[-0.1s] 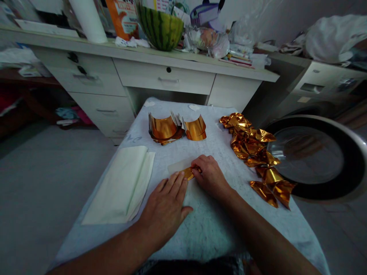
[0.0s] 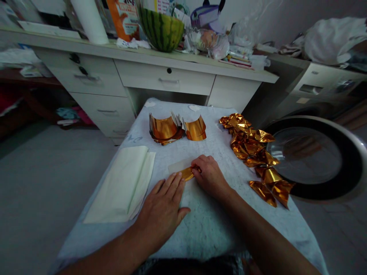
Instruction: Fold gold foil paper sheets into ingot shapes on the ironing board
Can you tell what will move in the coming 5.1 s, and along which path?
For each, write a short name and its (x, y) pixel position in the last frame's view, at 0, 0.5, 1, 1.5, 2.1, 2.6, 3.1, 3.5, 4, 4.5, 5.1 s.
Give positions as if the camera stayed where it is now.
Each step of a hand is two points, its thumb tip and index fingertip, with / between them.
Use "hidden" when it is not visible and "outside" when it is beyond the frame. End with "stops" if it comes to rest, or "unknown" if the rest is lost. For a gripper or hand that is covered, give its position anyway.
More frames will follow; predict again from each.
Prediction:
left hand: (188, 205)/(185, 181) (180, 205)/(180, 183) (181, 205)/(184, 183) (181, 203)/(183, 183) (181, 202)/(184, 184) (180, 202)/(184, 188) (178, 199)/(179, 188) stops
right hand: (194, 169)/(192, 169) (183, 177)/(192, 168) (189, 175)/(192, 168) (197, 172)/(196, 163) (203, 168)/(200, 159) (187, 174)/(185, 172) (181, 181)/(184, 170) (193, 173)/(191, 164) (202, 169)/(192, 163) (202, 168)/(193, 162) (207, 165)/(200, 156)

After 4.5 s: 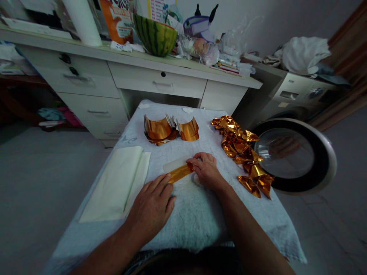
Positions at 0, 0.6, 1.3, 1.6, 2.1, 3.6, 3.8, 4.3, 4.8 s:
gold foil paper sheet: (178, 171) (179, 170) (179, 170) (179, 170) (179, 170) (184, 166) (183, 164) (182, 164) (180, 166)
left hand: (172, 195)/(174, 188) (172, 196)/(174, 188) (172, 196)/(174, 187) (171, 196)/(174, 187) (172, 195)/(174, 187) (168, 171)/(175, 172) (172, 167)/(180, 166) (175, 168)/(180, 170) (180, 177)/(183, 176)
right hand: (195, 166)/(186, 162) (200, 164)/(193, 156) (194, 168)/(191, 166) (194, 168)/(191, 165) (194, 169)/(190, 165) (191, 171)/(185, 164) (197, 169)/(191, 167) (195, 173)/(187, 170) (188, 176)/(184, 176)

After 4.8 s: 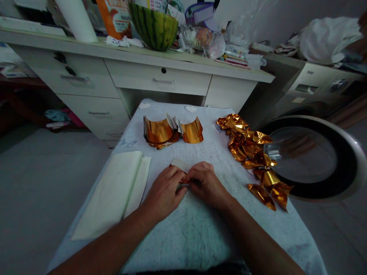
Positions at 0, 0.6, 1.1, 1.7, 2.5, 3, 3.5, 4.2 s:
left hand: (182, 185)/(186, 183) (184, 183)/(185, 185) (185, 178)/(185, 185) (183, 180)/(184, 184) stops
right hand: (192, 183)/(186, 184) (193, 182)/(191, 181) (190, 176)/(191, 178) stops

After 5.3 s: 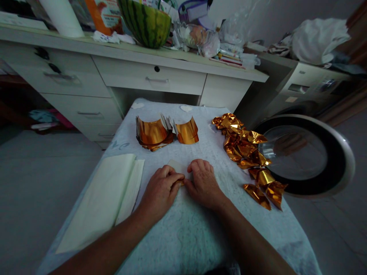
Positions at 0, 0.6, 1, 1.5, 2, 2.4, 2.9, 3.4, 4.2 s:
left hand: (181, 182)/(186, 180) (179, 182)/(184, 180) (179, 183)/(185, 181) (180, 183)/(186, 181) (179, 183)/(187, 181) (178, 184)/(186, 181) (179, 184)/(187, 181) (169, 174)/(172, 161) (177, 174)/(170, 156)
right hand: (186, 179)/(188, 173) (187, 179)/(188, 171) (185, 178)/(188, 171) (191, 179)/(191, 165) (185, 179)/(192, 166) (194, 179)/(192, 163) (187, 178)/(193, 163) (187, 182)/(188, 167) (189, 167)/(197, 153)

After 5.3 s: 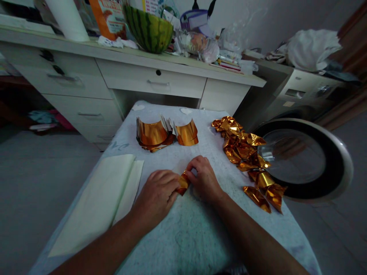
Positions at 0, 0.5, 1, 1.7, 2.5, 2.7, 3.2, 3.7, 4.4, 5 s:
left hand: (176, 191)/(181, 192) (176, 192)/(179, 195) (177, 191)/(176, 193) (174, 185)/(173, 191) (171, 187)/(173, 190) (171, 187)/(178, 185) (172, 187)/(181, 183) stops
right hand: (188, 172)/(187, 172) (192, 181)/(185, 182) (183, 189)/(183, 189) (182, 183)/(184, 187) (182, 184)/(184, 185) (183, 184)/(184, 182) (184, 183)/(183, 180) (178, 185)/(183, 180) (185, 184)/(183, 173) (190, 183)/(182, 171)

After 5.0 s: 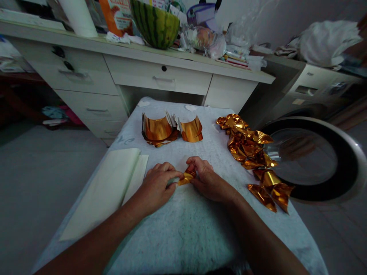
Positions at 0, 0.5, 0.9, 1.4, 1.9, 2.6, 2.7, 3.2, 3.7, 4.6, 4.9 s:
gold foil paper sheet: (185, 176) (186, 173) (185, 173) (185, 171) (184, 163) (184, 160) (184, 161) (178, 168) (178, 168) (178, 171) (178, 171)
left hand: (175, 184)/(185, 178) (181, 180)/(185, 179) (181, 179)/(183, 176) (180, 179)/(179, 157) (174, 163)/(168, 148) (181, 167)/(181, 158) (182, 169)/(181, 158) (173, 167)/(178, 155) (174, 170)/(184, 161) (174, 174)/(181, 167) (174, 175)/(181, 166)
right hand: (193, 179)/(186, 167) (198, 166)/(196, 164) (191, 168)/(192, 162) (192, 169)/(190, 158) (192, 169)/(194, 166) (188, 170)/(191, 163) (186, 172)/(190, 159) (197, 181)/(185, 161) (188, 183)/(182, 185) (183, 177)/(180, 178) (182, 178)/(180, 177)

